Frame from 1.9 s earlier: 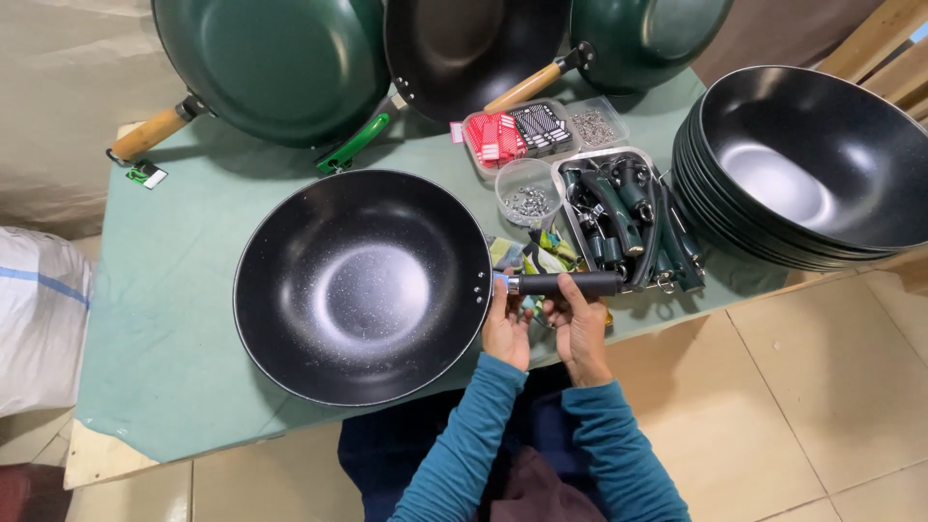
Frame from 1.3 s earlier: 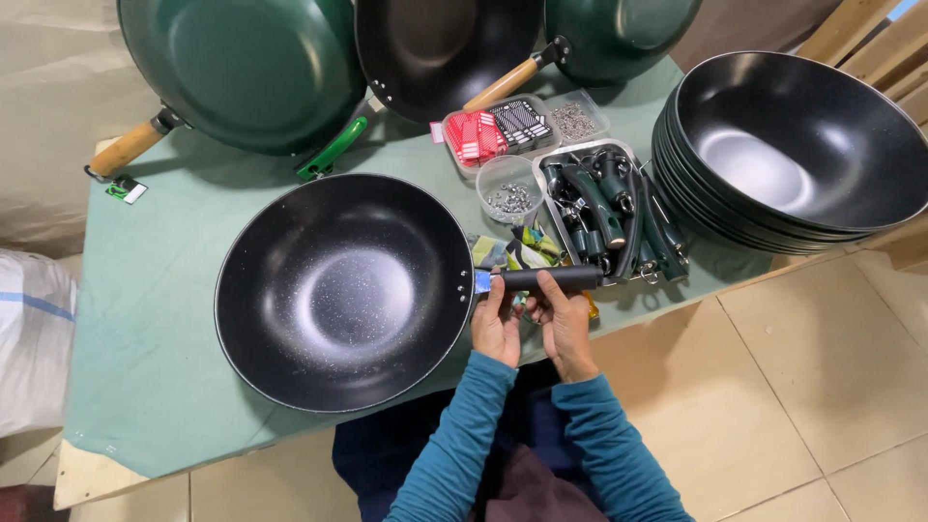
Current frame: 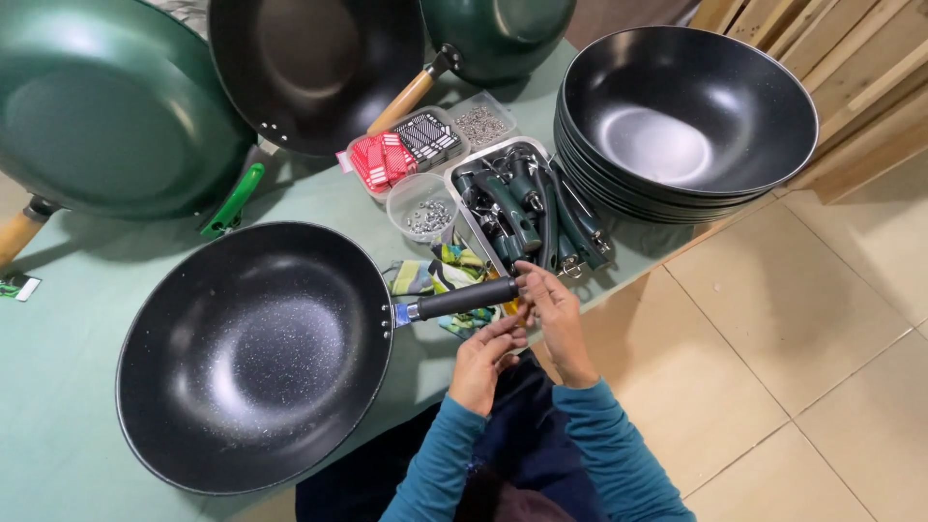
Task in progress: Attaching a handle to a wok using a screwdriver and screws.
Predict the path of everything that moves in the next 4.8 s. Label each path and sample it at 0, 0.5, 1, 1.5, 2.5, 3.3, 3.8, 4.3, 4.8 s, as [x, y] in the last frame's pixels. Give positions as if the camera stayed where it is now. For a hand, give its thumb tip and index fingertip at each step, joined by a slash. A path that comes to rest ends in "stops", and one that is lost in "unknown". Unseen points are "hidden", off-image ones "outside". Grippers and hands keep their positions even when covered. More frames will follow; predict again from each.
green handle end cap with ring bolt: hidden hidden hidden [533, 178] [616, 296] [516, 283] stops
left hand: [511, 337]/[518, 324] [494, 186]/[502, 182] [505, 175]/[492, 167] [511, 170]/[515, 155] [483, 298]/[481, 279] [482, 294]/[484, 292] stops
right hand: [533, 273]/[519, 262] [525, 209]/[523, 179] [513, 201]/[510, 184] [535, 198]/[531, 154] [633, 309]/[608, 281] [524, 291]/[517, 267] [518, 287]/[514, 261] [522, 272]/[515, 266] [537, 268]/[531, 260]

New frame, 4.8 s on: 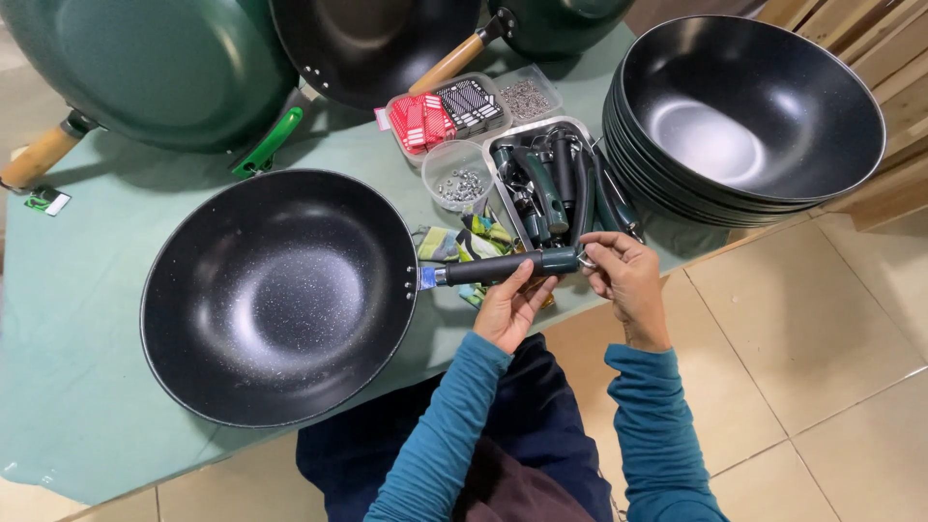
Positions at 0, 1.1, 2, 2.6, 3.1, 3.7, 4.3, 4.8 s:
left hand: [532, 262]/[533, 264] [525, 264]/[524, 265] [523, 261]/[526, 262] [522, 263]/[528, 262] [521, 260]/[531, 260] [521, 260]/[530, 260] [522, 258]/[533, 254] [521, 260]/[523, 246]
right hand: [589, 245]/[584, 237] [589, 262]/[583, 244] [580, 275]/[582, 238] [589, 238]/[590, 227] [585, 258]/[581, 238] [585, 250]/[580, 237] [580, 258]/[582, 248] [578, 247]/[575, 243]

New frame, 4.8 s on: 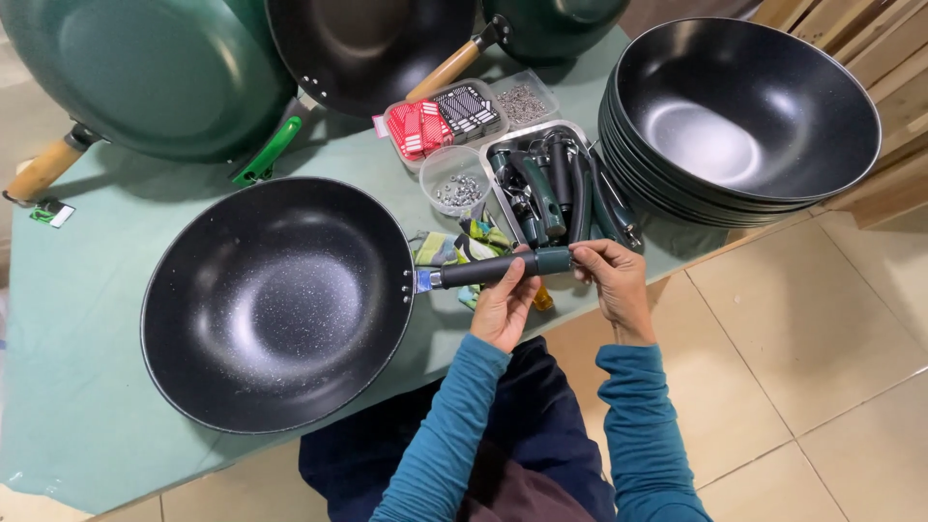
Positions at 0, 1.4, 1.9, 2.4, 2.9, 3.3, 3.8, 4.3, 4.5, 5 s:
left hand: [520, 263]/[522, 248] [520, 261]/[521, 247] [517, 260]/[526, 260] [445, 265]/[460, 261] [432, 268]/[444, 259] stops
right hand: [576, 249]/[573, 245] [576, 241]/[576, 235] [575, 256]/[573, 243] [571, 252]/[568, 243] [572, 247]/[571, 238] [575, 249]/[570, 236] [550, 268]/[556, 231] [549, 258]/[554, 233] [547, 250]/[554, 239] [564, 241]/[557, 231]

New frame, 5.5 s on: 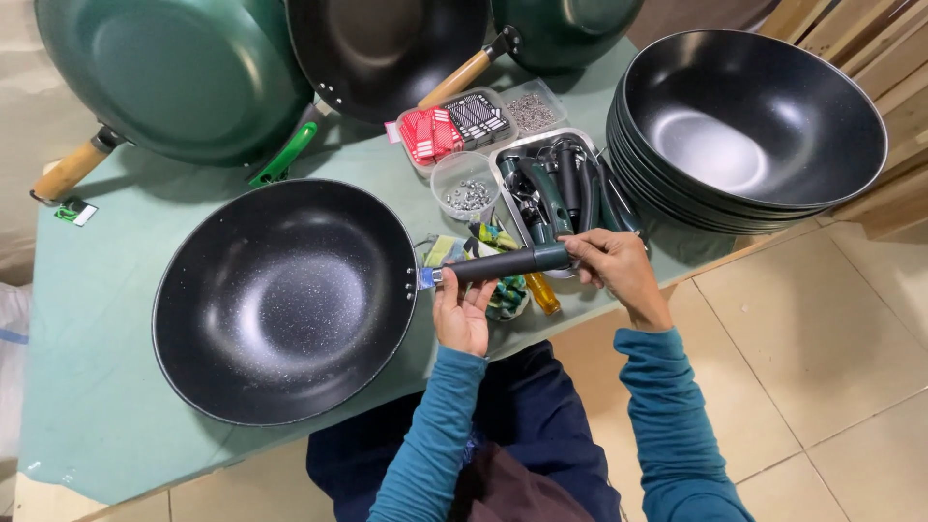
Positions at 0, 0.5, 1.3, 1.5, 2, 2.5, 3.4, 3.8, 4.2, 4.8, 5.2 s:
left hand: [443, 271]/[452, 262] [444, 269]/[452, 261] [444, 270]/[453, 262] [442, 270]/[451, 263] [441, 270]/[448, 262] [440, 272]/[448, 264] [532, 260]/[528, 263] [525, 260]/[521, 264] [520, 261]/[523, 264] stops
right hand: [566, 244]/[562, 246] [566, 241]/[567, 252] [572, 264]/[561, 238] [567, 264]/[555, 240] [563, 252]/[565, 260] [559, 250]/[570, 275] [567, 247]/[569, 224] [572, 260]/[564, 244] [558, 246]/[567, 264] [558, 262]/[551, 251] [553, 259]/[549, 246]

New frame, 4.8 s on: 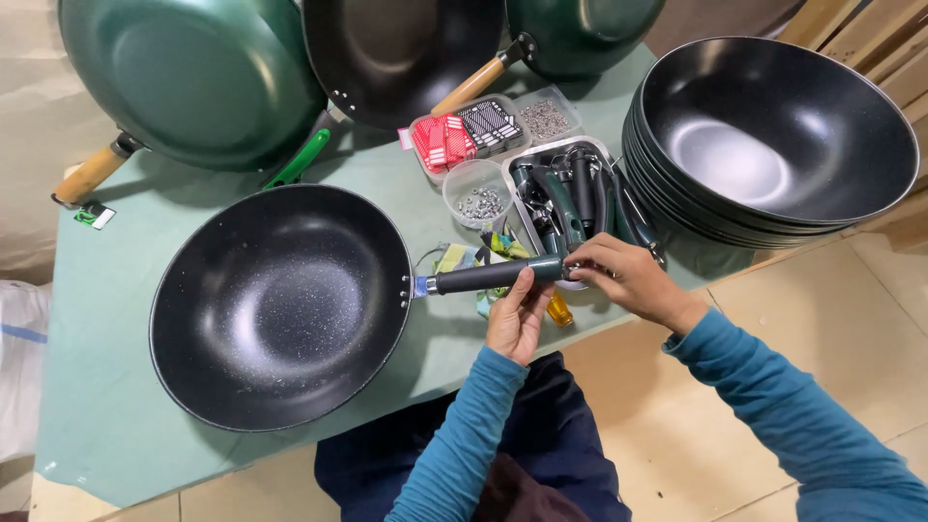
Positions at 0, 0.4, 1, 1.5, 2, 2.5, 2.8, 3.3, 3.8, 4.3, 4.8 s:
black speckled wok with dark handle: [281, 307] [281, 306] [282, 306] [279, 308] [278, 306] [276, 306] [276, 305] [297, 308] [319, 308] stops
green handle end cap with ring bolt: [548, 268] [547, 267] [545, 270] [543, 269] [542, 271] [538, 272] [540, 272] [562, 273] [588, 268] stops
left hand: [530, 267]/[534, 271] [529, 267]/[533, 270] [528, 268]/[532, 270] [525, 267]/[530, 269] [497, 276]/[508, 277] [464, 272]/[470, 267] [405, 282]/[429, 274] [432, 280]/[440, 273] [453, 278]/[462, 267] stops
right hand: [572, 271]/[565, 259] [566, 268]/[563, 254] [564, 256]/[571, 275] [573, 275]/[569, 266] [568, 264]/[560, 260] [561, 269]/[556, 262] [562, 271]/[559, 263] [583, 270]/[580, 261] [607, 267]/[608, 249] [612, 277]/[606, 251] [606, 282]/[604, 260]

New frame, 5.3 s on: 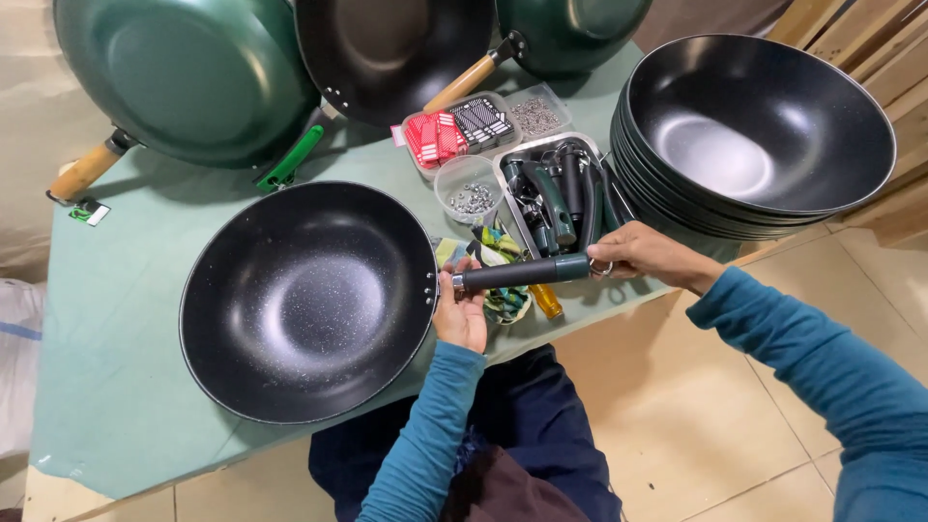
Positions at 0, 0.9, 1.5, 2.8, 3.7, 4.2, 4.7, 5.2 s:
black speckled wok with dark handle: [309, 302] [308, 303] [306, 302] [305, 302] [254, 310] [240, 310] [236, 315] [237, 322]
green handle end cap with ring bolt: [573, 267] [573, 268] [569, 270] [567, 265] [512, 260] [497, 259] [492, 246] [491, 245]
left hand: [442, 274]/[450, 264] [441, 275]/[449, 266] [440, 274]/[447, 266] [439, 271]/[446, 264] [392, 272]/[398, 266] [379, 271]/[385, 264] stops
right hand: [588, 250]/[611, 275] [600, 272]/[588, 248] [588, 279]/[586, 264] [588, 254]/[602, 274] [529, 244]/[542, 271] [513, 240]/[526, 264] [508, 231]/[519, 250] [506, 228]/[516, 247]

